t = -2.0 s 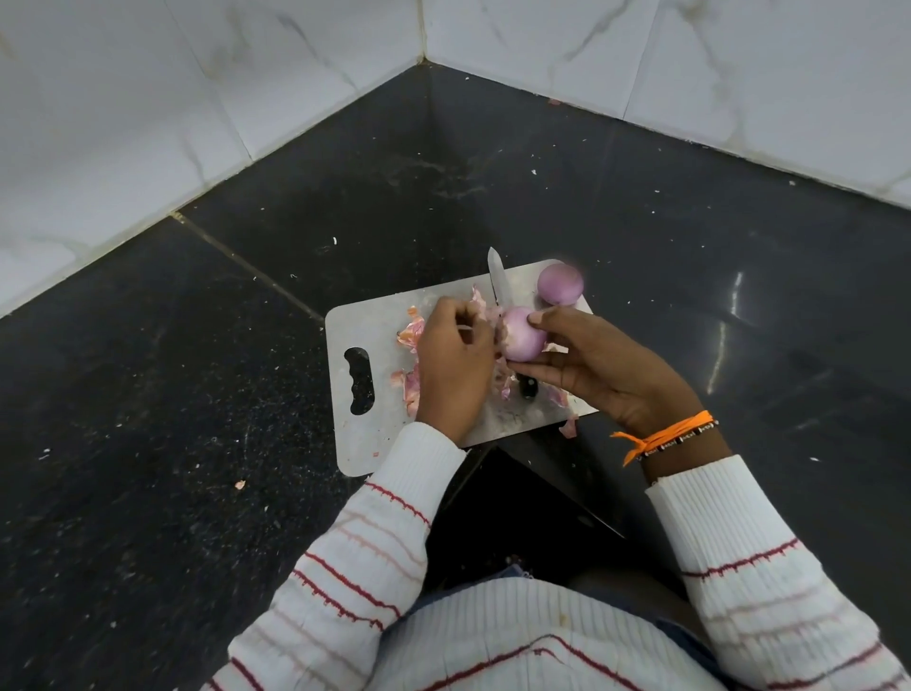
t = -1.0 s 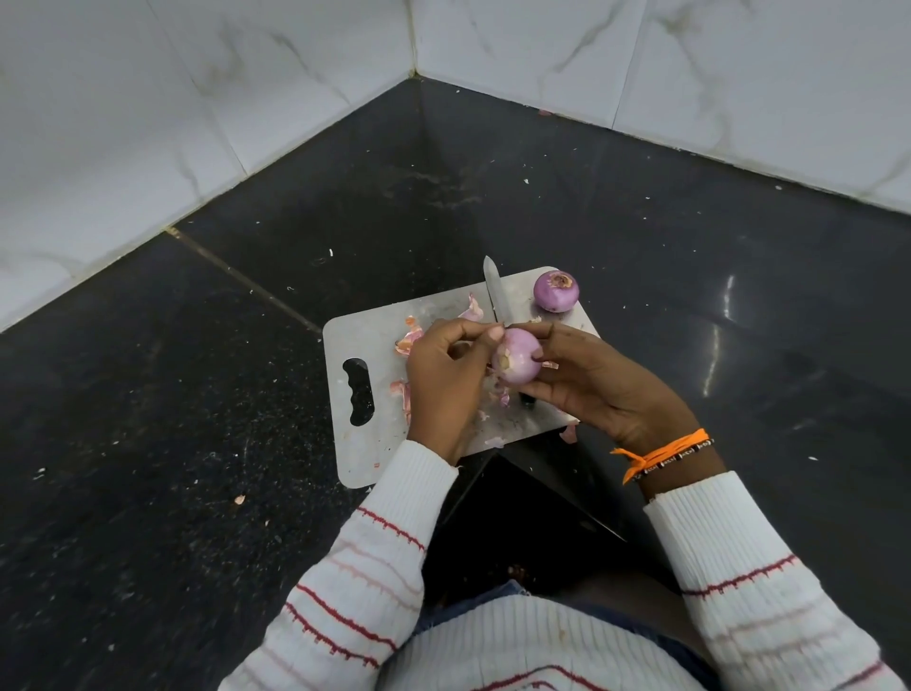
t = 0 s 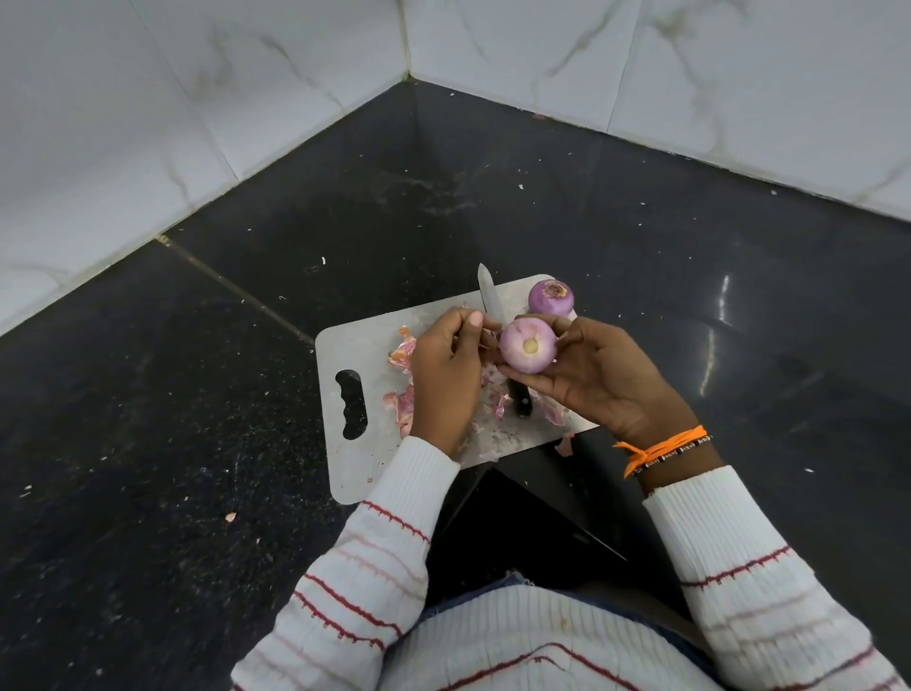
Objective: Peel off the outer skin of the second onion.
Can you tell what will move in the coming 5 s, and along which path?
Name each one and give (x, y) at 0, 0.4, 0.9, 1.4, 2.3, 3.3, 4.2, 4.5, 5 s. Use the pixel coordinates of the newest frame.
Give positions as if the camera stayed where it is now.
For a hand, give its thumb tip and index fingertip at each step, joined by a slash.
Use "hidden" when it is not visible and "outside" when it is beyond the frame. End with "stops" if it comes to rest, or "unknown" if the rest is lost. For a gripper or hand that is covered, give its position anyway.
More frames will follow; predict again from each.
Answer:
red onion: (528, 345) (529, 333) (527, 341) (516, 342) (512, 335) (509, 337) (510, 347) (510, 342) (506, 352)
left hand: (474, 315)/(495, 325) (525, 339)/(515, 309) (484, 312)/(484, 316) (474, 325)/(485, 309) (522, 347)/(515, 308) (511, 342)/(512, 315) (505, 351)/(512, 319) (496, 340)/(514, 313) (482, 344)/(512, 340)
right hand: (539, 334)/(511, 325) (541, 317)/(512, 315) (542, 316)/(509, 325) (530, 357)/(515, 319) (521, 318)/(527, 316) (513, 318)/(514, 314) (530, 323)/(530, 331) (548, 322)/(524, 338) (513, 332)/(501, 326)

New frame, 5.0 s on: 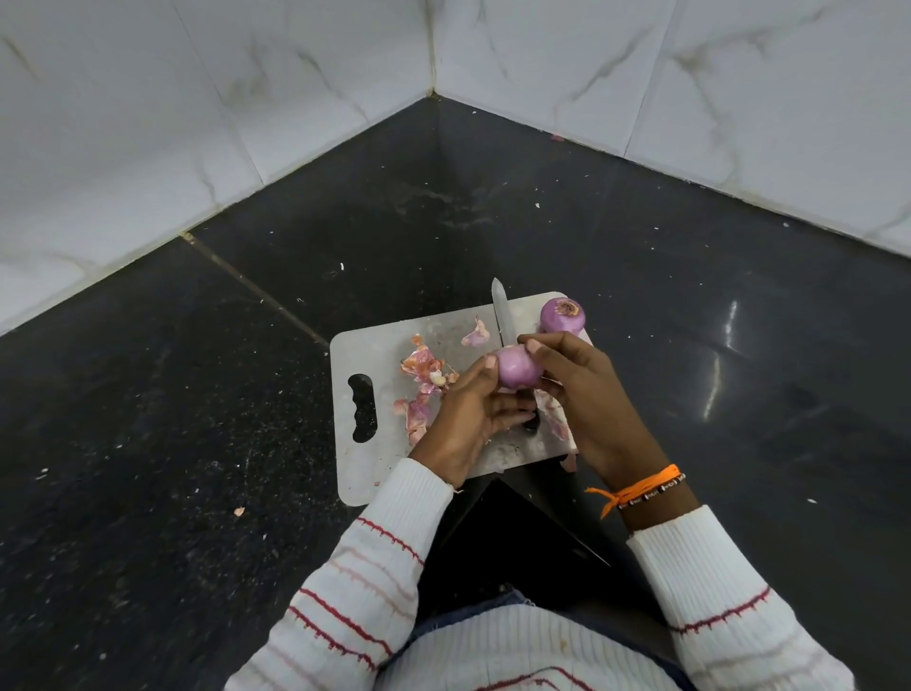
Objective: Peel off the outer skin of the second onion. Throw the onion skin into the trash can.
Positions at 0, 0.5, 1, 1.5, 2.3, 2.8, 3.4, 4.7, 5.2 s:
red onion: (518, 366) (536, 373) (510, 364) (527, 364) (542, 369) (600, 358) (598, 369) stops
black-handled knife: (508, 336) (508, 336) (508, 336) (508, 336) (508, 336) (508, 336) (523, 343) (557, 368) (518, 361)
left hand: (494, 357)/(524, 354) (509, 361)/(536, 355) (484, 349)/(515, 358) (472, 330)/(513, 376) (490, 351)/(519, 339) (488, 362)/(520, 360) (480, 365)/(513, 363) (470, 376)/(500, 374) (461, 381)/(491, 381)
right hand: (525, 347)/(515, 341) (559, 338)/(548, 354) (514, 380)/(509, 336) (541, 339)/(516, 350) (543, 369)/(544, 350) (590, 352)/(597, 334) (514, 409)/(534, 376) (565, 413)/(580, 404) (532, 395)/(544, 394)

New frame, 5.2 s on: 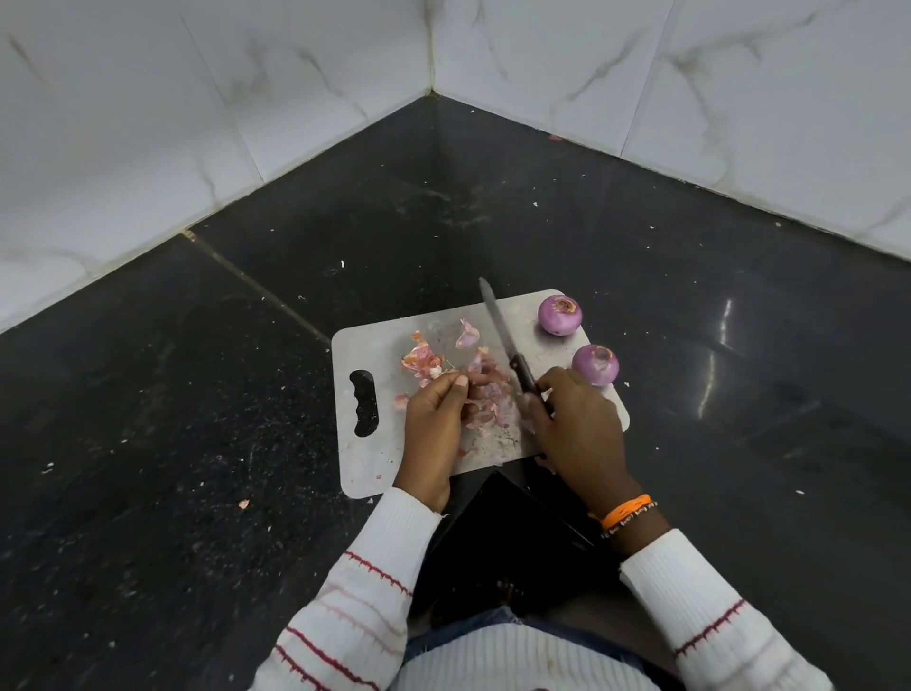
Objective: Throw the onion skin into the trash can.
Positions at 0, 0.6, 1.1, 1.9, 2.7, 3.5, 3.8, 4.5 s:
black-handled knife: (517, 358) (544, 356) stops
pile of onion skins: (478, 388) (478, 388) (478, 388) (478, 388) (443, 370) (422, 366) (446, 400) (455, 400)
left hand: (461, 377)/(490, 377) (462, 372)/(491, 370) (464, 377)/(494, 376) (456, 444)/(459, 460) (429, 421)/(441, 421) (383, 399)/(399, 391) (433, 410)/(411, 357) (440, 412)/(430, 360)
right hand: (531, 391)/(542, 390) (506, 421)/(510, 373) (533, 460)/(544, 428) (531, 435)/(508, 456) (526, 410)/(486, 418) (424, 374)/(405, 344) (463, 366)/(442, 360) (489, 437)/(493, 364)

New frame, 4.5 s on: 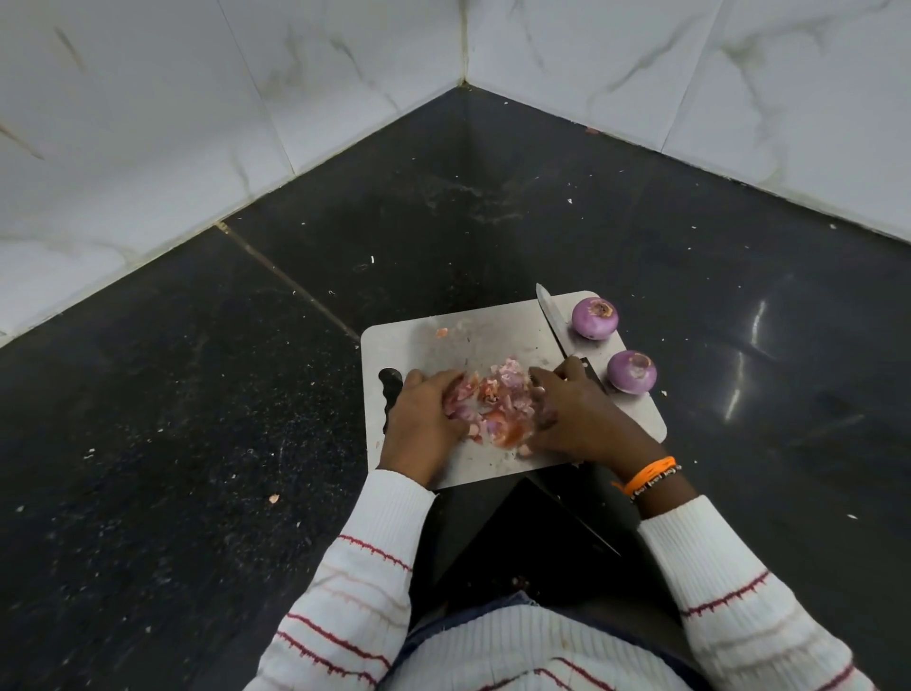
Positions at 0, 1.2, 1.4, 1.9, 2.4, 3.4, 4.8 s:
pile of onion skins: (492, 407) (506, 409) (496, 414) (498, 408) (494, 412) (499, 399) outside
left hand: (469, 414)/(461, 360) (500, 419)/(471, 366) (468, 432)/(450, 357) (484, 435)/(465, 361) (486, 413)/(493, 377) (500, 404)/(501, 394) outside
right hand: (519, 441)/(524, 367) (514, 428)/(553, 378) (525, 420)/(537, 366) (523, 424)/(522, 376) (496, 413)/(486, 373) (511, 391)/(512, 389) outside

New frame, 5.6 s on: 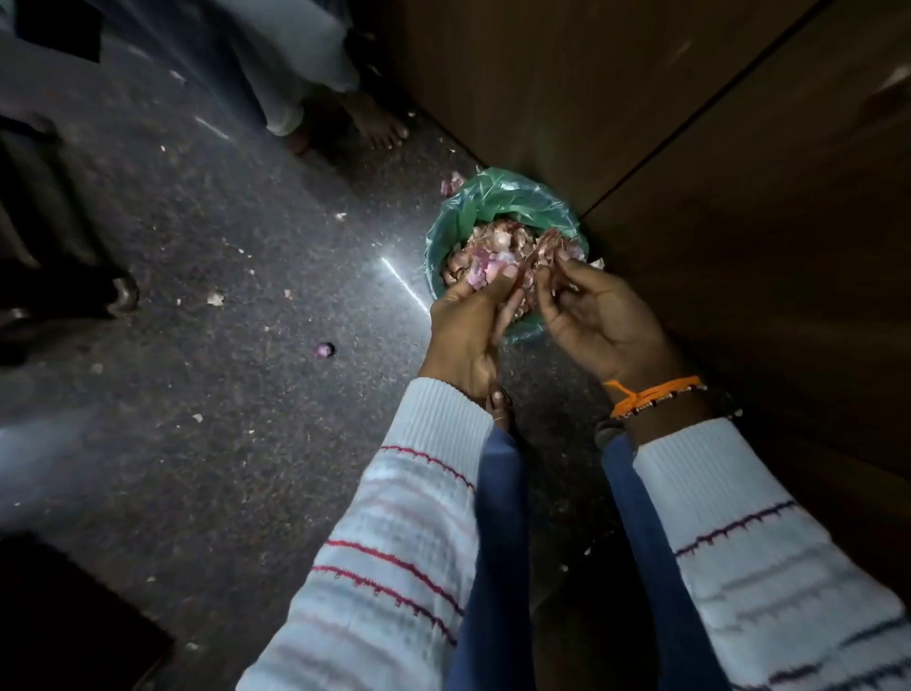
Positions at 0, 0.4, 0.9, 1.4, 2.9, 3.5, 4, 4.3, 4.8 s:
pile of onion skins: (521, 266) (503, 268) (505, 263) (505, 263) hidden hidden hidden hidden hidden
left hand: (516, 276)/(519, 265) (487, 289)/(488, 272) (489, 282)/(504, 282) (552, 310)/(567, 283) unknown
right hand: (549, 257)/(554, 254) (529, 260)/(517, 255) (534, 268)/(523, 256) (623, 302)/(595, 281) unknown

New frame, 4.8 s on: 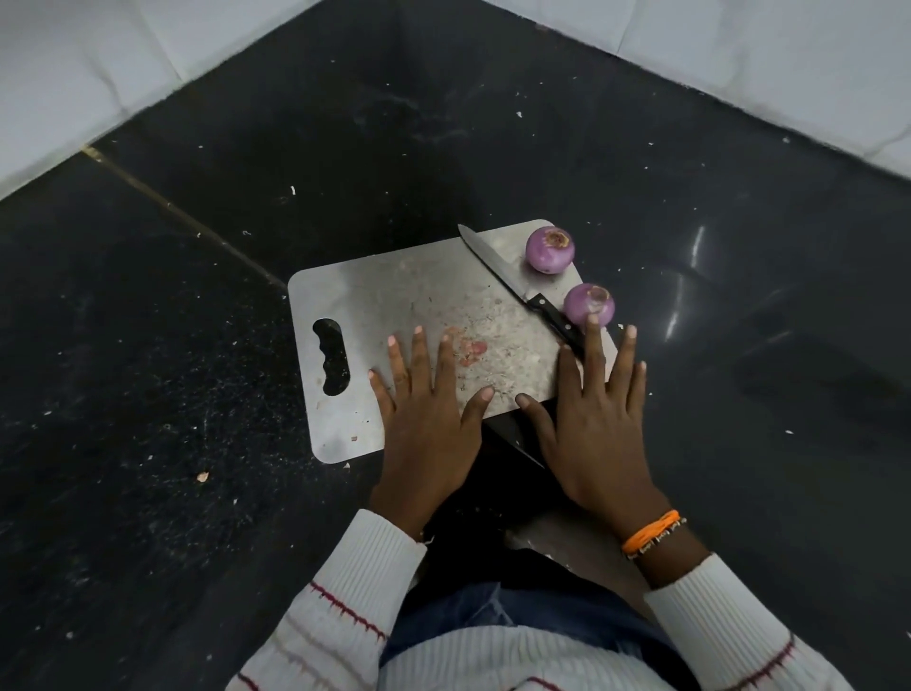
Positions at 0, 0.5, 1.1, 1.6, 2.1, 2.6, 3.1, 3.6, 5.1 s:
small onion skin scraps: (468, 349) (468, 349) (458, 356) (439, 371) (451, 344) (436, 388) (456, 380) (454, 399) outside
left hand: (490, 379)/(444, 324) (467, 371)/(438, 320) (415, 358)/(408, 326) (398, 369)/(406, 352) (390, 378)/(404, 364) (390, 377)/(403, 365) (402, 374)/(416, 366) (400, 372)/(413, 364) (360, 549)/(383, 539)
right hand: (520, 389)/(567, 350) (483, 374)/(498, 329) (467, 371)/(470, 328) (472, 413)/(458, 397) (479, 330)/(458, 332) (470, 405)/(459, 395) (469, 364)/(455, 366) (475, 380)/(457, 380) (390, 539)/(371, 538)

